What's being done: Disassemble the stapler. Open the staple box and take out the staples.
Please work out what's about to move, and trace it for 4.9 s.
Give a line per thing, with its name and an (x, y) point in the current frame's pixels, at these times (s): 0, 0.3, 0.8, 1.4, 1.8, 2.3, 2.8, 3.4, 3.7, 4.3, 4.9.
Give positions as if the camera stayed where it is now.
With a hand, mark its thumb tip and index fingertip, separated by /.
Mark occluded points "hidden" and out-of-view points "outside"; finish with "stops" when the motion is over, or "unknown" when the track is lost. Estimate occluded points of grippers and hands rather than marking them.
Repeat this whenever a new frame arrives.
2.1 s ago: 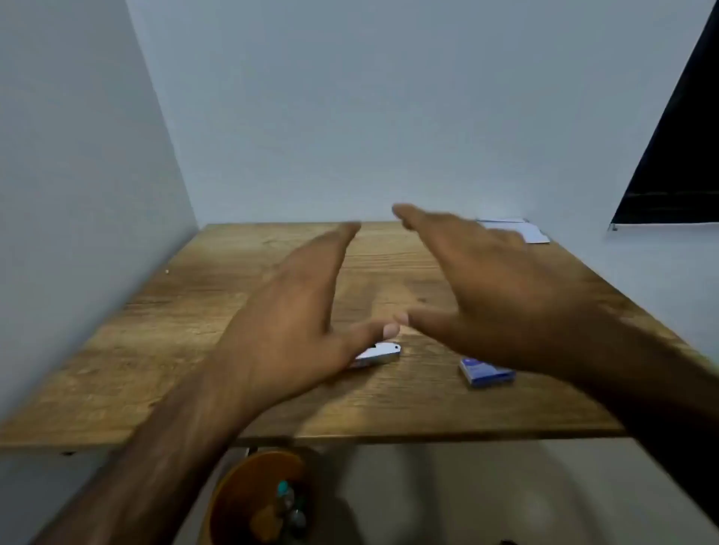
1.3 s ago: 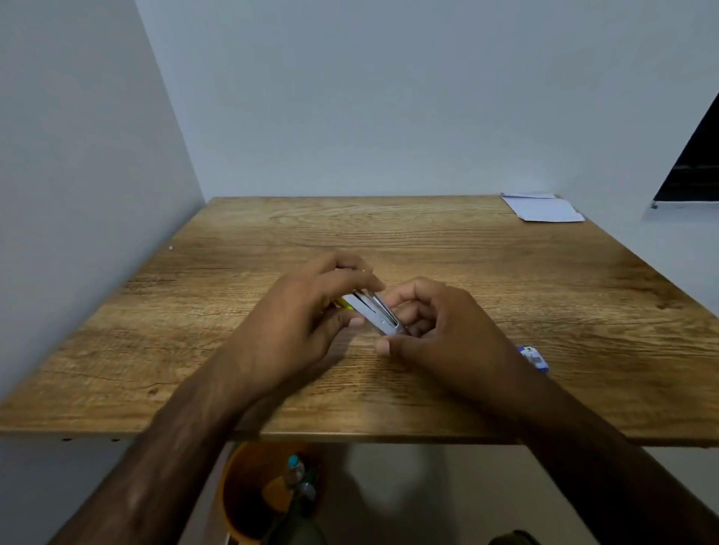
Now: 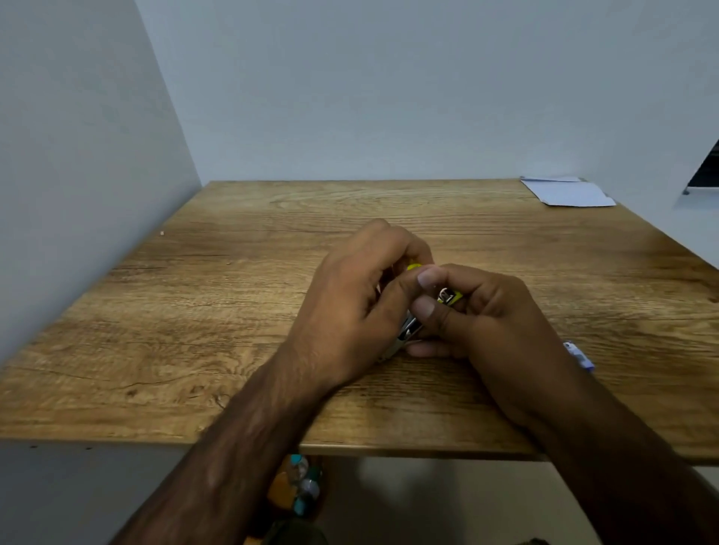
metal stapler with yellow tips: (416, 318) (396, 313) (364, 336) (348, 346) (351, 341) (370, 339) (389, 340) (370, 347) (361, 360) (380, 298) (425, 268)
left hand: (426, 264)/(424, 272) (390, 237)/(393, 248) (306, 308)/(300, 277) (288, 365)/(286, 347) (388, 348)/(405, 309) (403, 349)/(411, 335) (374, 322)/(367, 316) (366, 331)/(391, 339) (367, 339)/(384, 346) (366, 300)/(394, 300) (394, 263)/(396, 267)
right hand: (413, 298)/(402, 284) (435, 283)/(415, 278) (402, 318)/(403, 292) (396, 350)/(391, 303) (404, 346)/(404, 273) (405, 344)/(403, 278) (406, 344)/(404, 284) (409, 331)/(405, 272) (411, 321)/(411, 263) (425, 301)/(427, 259) (413, 336)/(399, 289)

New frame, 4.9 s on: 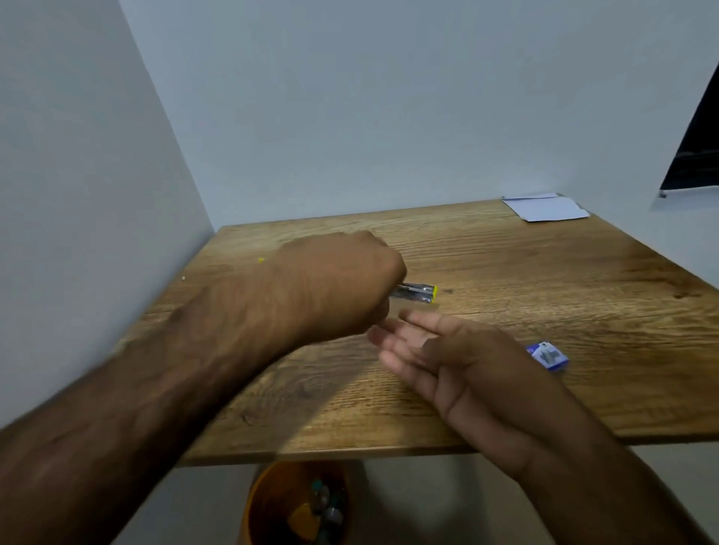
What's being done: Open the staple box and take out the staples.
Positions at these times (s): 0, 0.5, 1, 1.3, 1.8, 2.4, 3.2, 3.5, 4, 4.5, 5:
metal stapler with yellow tips: (409, 292) (451, 306) (406, 308) (396, 332) (399, 349) (407, 355) (369, 360) stops
blue staple box: (547, 357) (547, 357) (547, 357) (547, 357) (547, 357) (547, 357) (547, 357) (530, 362) (525, 368) (534, 367) (538, 362)
left hand: (384, 290)/(386, 293) (407, 321)/(418, 299) (383, 311)/(411, 311) (374, 337)/(398, 352) (380, 340)/(417, 347) (395, 342)/(410, 348) (511, 381)/(507, 350) (539, 375)/(507, 351) (535, 378)/(513, 352) (522, 389)/(508, 358) (517, 392)/(501, 363)
right hand: (405, 350)/(391, 311) (420, 344)/(413, 298) (425, 336)/(394, 315) (557, 322)/(520, 329) (599, 337)/(571, 316) (601, 349)/(568, 317) (564, 366)/(552, 317) (554, 379)/(538, 329) (554, 379)/(532, 340) (562, 374)/(537, 342) (579, 356)/(564, 322)

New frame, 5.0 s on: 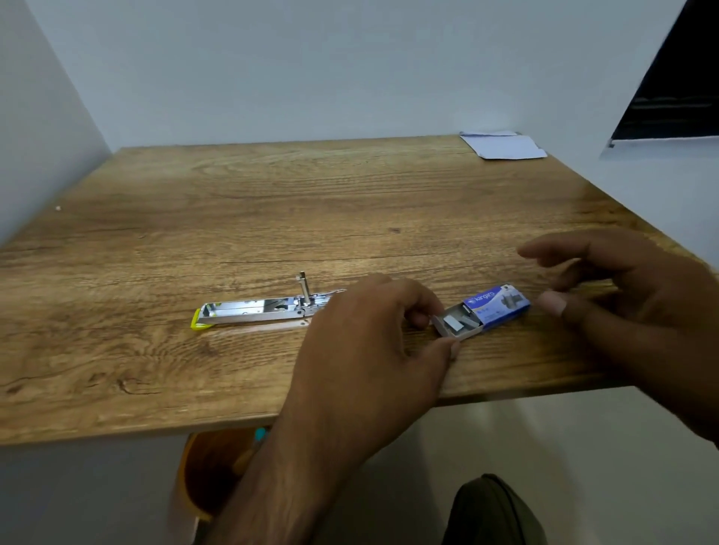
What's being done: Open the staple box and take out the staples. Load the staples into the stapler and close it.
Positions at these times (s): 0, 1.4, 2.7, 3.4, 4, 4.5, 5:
metal stapler with yellow tips: (294, 308) (294, 308) (294, 308) (294, 308) (294, 308) (294, 308) (278, 309)
blue staple box: (492, 307) (431, 334) (481, 309) (471, 315) (447, 328) stops
silver staple strip: hidden hidden hidden hidden hidden (361, 274) (331, 297)
left hand: (464, 341)/(449, 308) (462, 329)/(445, 305) (472, 327)/(459, 295) (475, 325)/(465, 296) (306, 300)/(312, 293) (269, 297)/(264, 271) (271, 311)/(273, 292)
right hand: (535, 299)/(525, 259) (430, 329)/(416, 320) (498, 279)/(488, 262) (488, 297)/(481, 277) (523, 260)/(517, 232) (354, 292)/(344, 271) (342, 304)/(325, 296)

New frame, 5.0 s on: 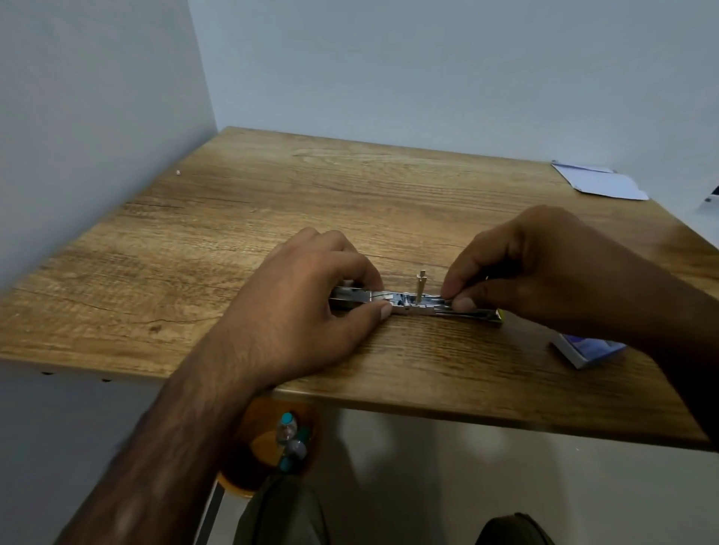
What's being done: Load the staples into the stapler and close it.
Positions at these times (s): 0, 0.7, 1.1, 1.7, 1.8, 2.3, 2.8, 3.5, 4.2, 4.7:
metal stapler with yellow tips: (409, 303) (408, 302) (412, 302) (410, 299) (409, 299) (412, 301) (410, 302) (410, 300) (414, 292) (441, 267)
silver staple strip: (446, 301) (450, 302) (462, 304) hidden hidden hidden hidden hidden hidden hidden
left hand: (394, 304)/(387, 286) (392, 299)/(389, 285) (396, 297)/(393, 285) (394, 294)/(391, 283) (393, 294)/(392, 282) (397, 296)/(399, 283) (392, 297)/(396, 286) (393, 304)/(397, 287) (388, 300)/(380, 285) (441, 276)/(427, 265)
right hand: (454, 310)/(443, 299) (494, 316)/(467, 304) (528, 291)/(497, 272) (456, 286)/(443, 278) (457, 284)/(443, 276) (465, 290)/(451, 283) (457, 288)/(440, 279) (490, 311)/(471, 301) (500, 301)/(496, 289) (458, 244)/(460, 194)

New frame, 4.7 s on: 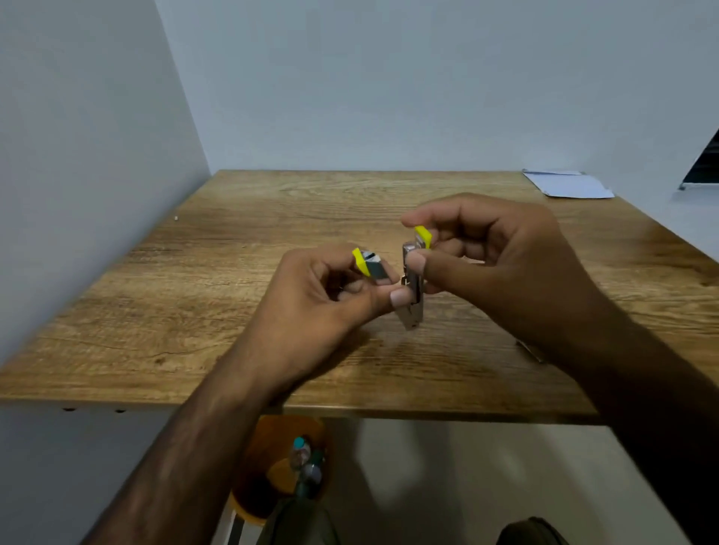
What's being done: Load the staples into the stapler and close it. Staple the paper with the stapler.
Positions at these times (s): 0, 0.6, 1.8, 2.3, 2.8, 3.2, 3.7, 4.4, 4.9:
metal stapler with yellow tips: (402, 283) (412, 304) (398, 294) (393, 302) (401, 297) (396, 324) (397, 333) stops
folded white paper: (567, 184) (567, 184) (567, 184) (567, 184) (567, 184) (567, 184) (567, 184) (572, 183) (546, 194)
left hand: (402, 291)/(393, 283) (419, 310)/(419, 298) (408, 311)/(409, 281) (398, 285)/(408, 256) (423, 311)/(383, 268) (413, 347)/(368, 312) (493, 257)/(451, 219) (582, 197)/(567, 185) (538, 202)/(533, 209)
right hand: (414, 262)/(410, 219) (426, 305)/(419, 249) (423, 316)/(420, 253) (403, 326)/(414, 238) (408, 327)/(394, 277) (403, 338)/(383, 305) (516, 251)/(502, 203) (598, 206)/(588, 178) (569, 207)/(560, 209)

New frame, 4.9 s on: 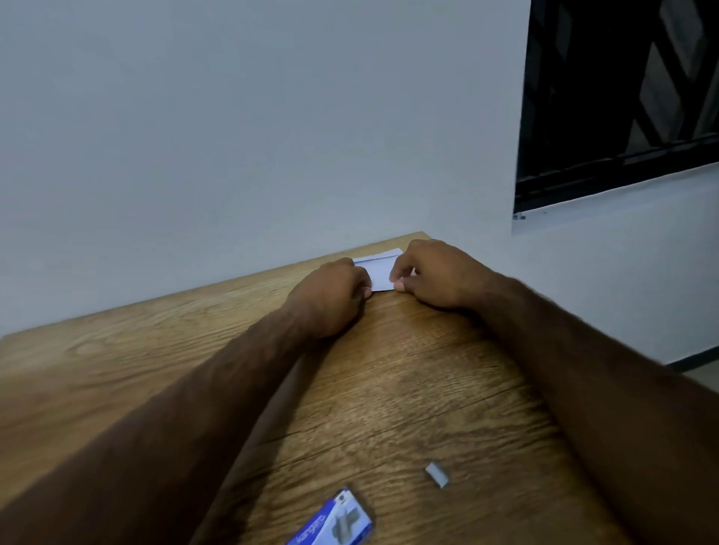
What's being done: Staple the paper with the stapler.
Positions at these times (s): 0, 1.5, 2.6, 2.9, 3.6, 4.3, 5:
metal stapler with yellow tips: outside outside (198, 495) (273, 443) (272, 407) (281, 404) (278, 404)
folded white paper: (381, 270) (202, 429) (157, 435) (173, 425) (173, 417) (184, 417) (183, 416)
left hand: (363, 288)/(365, 294) (174, 467)/(188, 453) (156, 472)/(158, 478) (153, 467)/(172, 457) (162, 433)/(141, 450) (162, 442)/(143, 465) (165, 443)/(144, 466)
right hand: (397, 284)/(392, 286) (243, 429)/(225, 432) (110, 495)/(115, 535) (216, 436)/(200, 485) (194, 375)/(202, 446) (201, 373)/(205, 420) (194, 377)/(200, 423)

